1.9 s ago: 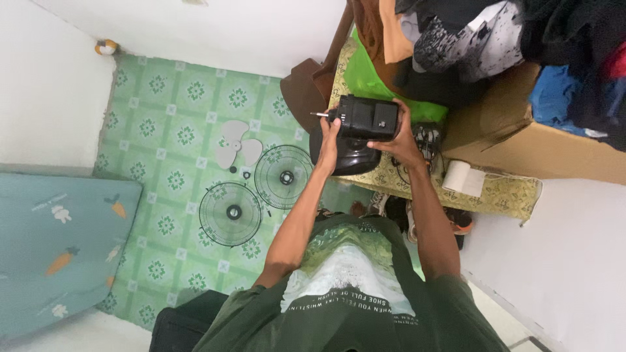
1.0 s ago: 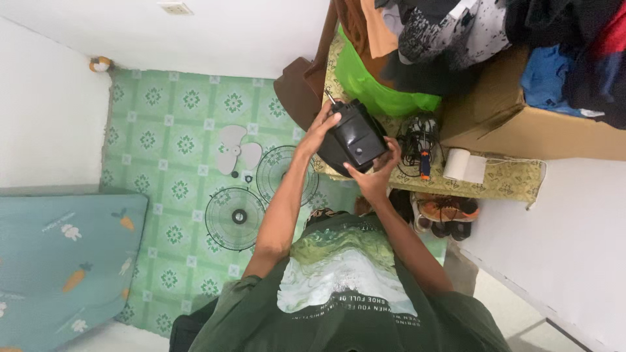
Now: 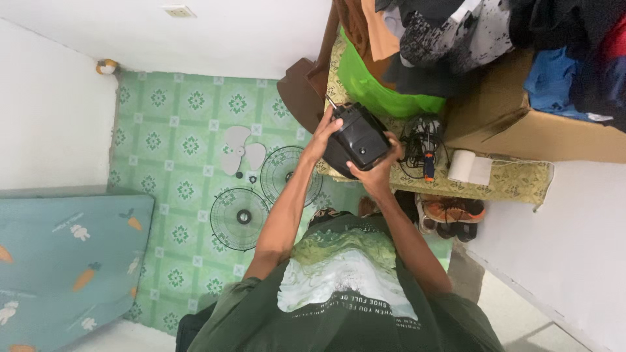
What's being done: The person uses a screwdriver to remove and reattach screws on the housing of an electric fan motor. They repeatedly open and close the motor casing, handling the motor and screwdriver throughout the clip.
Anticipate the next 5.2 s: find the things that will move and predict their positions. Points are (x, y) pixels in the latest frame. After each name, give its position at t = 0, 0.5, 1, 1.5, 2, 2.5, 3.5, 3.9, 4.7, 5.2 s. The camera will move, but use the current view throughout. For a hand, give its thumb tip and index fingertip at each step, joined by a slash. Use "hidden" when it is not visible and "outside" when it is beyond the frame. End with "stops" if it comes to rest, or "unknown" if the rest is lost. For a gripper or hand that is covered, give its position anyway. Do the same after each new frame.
black electric fan motor on its stand: (359, 136) (360, 136) (359, 135) (357, 132) (358, 131) (361, 129) (397, 142) stops
left hand: (339, 120)/(331, 103) (340, 119)/(343, 104) (339, 119)/(338, 105) (338, 119)/(338, 108) (329, 115)/(339, 108) (328, 119)/(340, 113) (284, 196)/(292, 188) (281, 236)/(285, 231) (303, 240)/(305, 237) (299, 252)/(298, 252)
right hand: (349, 161)/(389, 136) (348, 161)/(388, 133) (342, 165)/(393, 130) (351, 168)/(386, 131) (350, 171)/(390, 129) (355, 158)/(374, 140) (343, 194)/(345, 181) (309, 213)/(309, 206) (308, 228)/(308, 228) (298, 236)/(298, 237)

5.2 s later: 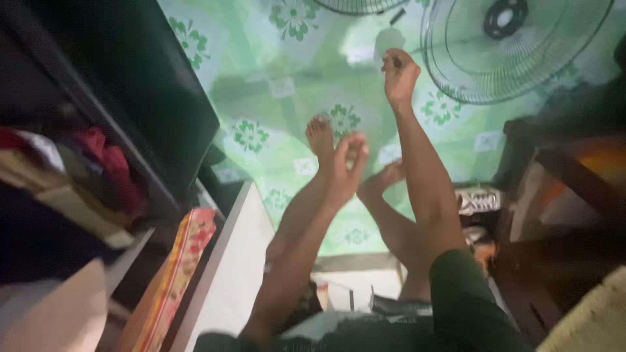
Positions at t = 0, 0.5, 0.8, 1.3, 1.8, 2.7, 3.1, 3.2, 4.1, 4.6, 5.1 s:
small metal screw: hidden hidden hidden hidden hidden hidden (502, 332) outside outside outside hidden
left hand: (364, 149)/(362, 139) (345, 156)/(337, 141) (350, 157)/(343, 142) (363, 156)/(357, 142) (355, 158)/(350, 146) (358, 205)/(349, 188) outside outside outside outside unknown
right hand: (387, 59)/(385, 58) (368, 37)/(373, 41) (365, 46)/(368, 49) (368, 45)/(371, 46) (365, 53)/(366, 55) (409, 115)/(409, 104) (547, 344)/(530, 316) outside outside outside outside

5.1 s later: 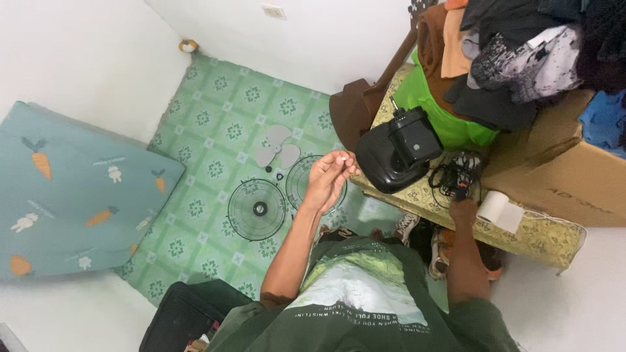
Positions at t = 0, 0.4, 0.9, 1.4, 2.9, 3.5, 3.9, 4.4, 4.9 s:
black electric fan motor on its stand: (415, 138) (415, 138) (415, 138) (415, 138) (415, 138) (425, 155) stops
blue and orange screwdriver: (462, 189) (491, 230) (454, 183) (430, 174) (445, 229) (450, 230) (448, 224) stops
small metal screw: (347, 158) (351, 155) (359, 149) (354, 153) (430, 167) (433, 181) (430, 179) hidden hidden
left hand: (340, 157)/(347, 162) (340, 154)/(346, 158) (347, 147)/(357, 151) (342, 149)/(352, 153) (413, 172)/(421, 167) (413, 152)/(401, 122) (411, 158)/(404, 128) stops
right hand: (451, 190)/(464, 200) (505, 240)/(506, 242) (495, 216)/(500, 181) (468, 201)/(472, 165) (443, 248)/(453, 232) (447, 243)/(458, 232) (446, 235)/(456, 224) (449, 234)/(460, 221) (444, 234)/(463, 227)

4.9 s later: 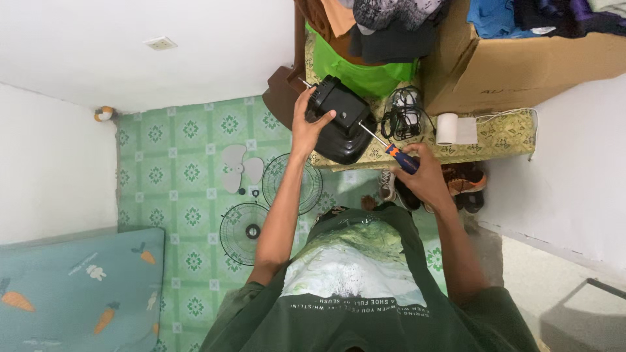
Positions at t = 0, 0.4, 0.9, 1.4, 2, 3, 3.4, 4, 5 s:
left hand: (335, 113)/(315, 88) (334, 113)/(315, 89) (334, 114)/(315, 89) (345, 134)/(303, 91) (350, 137)/(302, 99) stops
right hand: (394, 167)/(408, 152) (394, 162)/(407, 149) (397, 158)/(408, 153) (395, 158)/(408, 148) (389, 163)/(405, 149) (398, 162)/(412, 150) (410, 148)/(410, 149) (402, 158)/(410, 150) (403, 160)/(408, 152)

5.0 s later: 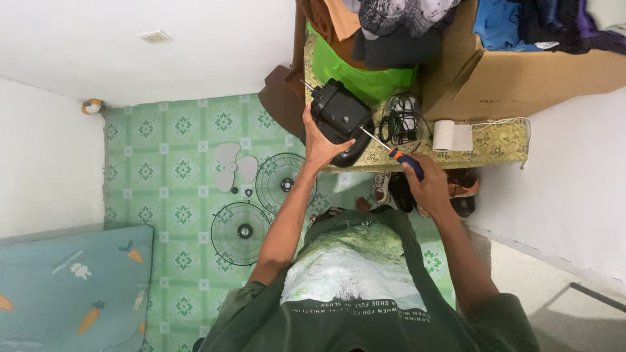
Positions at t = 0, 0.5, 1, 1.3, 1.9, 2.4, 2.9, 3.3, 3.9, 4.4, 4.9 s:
right hand: (405, 165)/(410, 157) (399, 168)/(407, 157) (392, 173)/(405, 159) (401, 161)/(399, 167) (402, 164)/(402, 160) (404, 162)/(399, 159) (405, 160)/(398, 158) (399, 164)/(402, 161) (394, 160)/(389, 170) (389, 160)/(389, 170) (393, 163)/(390, 178)

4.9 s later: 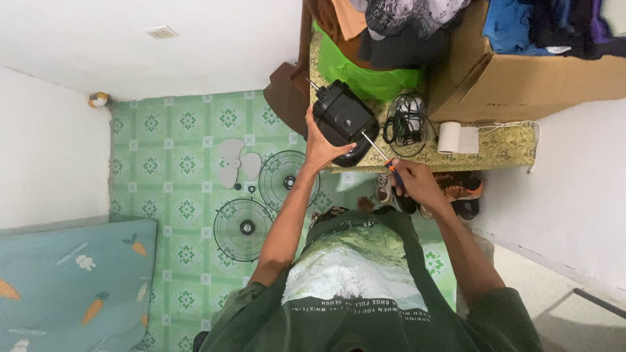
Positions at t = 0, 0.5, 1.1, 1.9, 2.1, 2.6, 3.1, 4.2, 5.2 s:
left hand: (354, 146)/(309, 104) (353, 144)/(309, 101) (353, 147)/(308, 104) (352, 148)/(306, 104) (357, 154)/(305, 109) (360, 139)/(307, 108) (358, 139)/(305, 107) (361, 144)/(306, 109) (362, 143)/(366, 135)
right hand: (397, 163)/(393, 179) (391, 165)/(399, 151) (388, 169)/(398, 157) (390, 161)/(388, 168) (393, 159)/(388, 173) (385, 170)/(391, 164) (384, 167)/(379, 165) (386, 176)/(395, 168) (389, 173)/(399, 167)

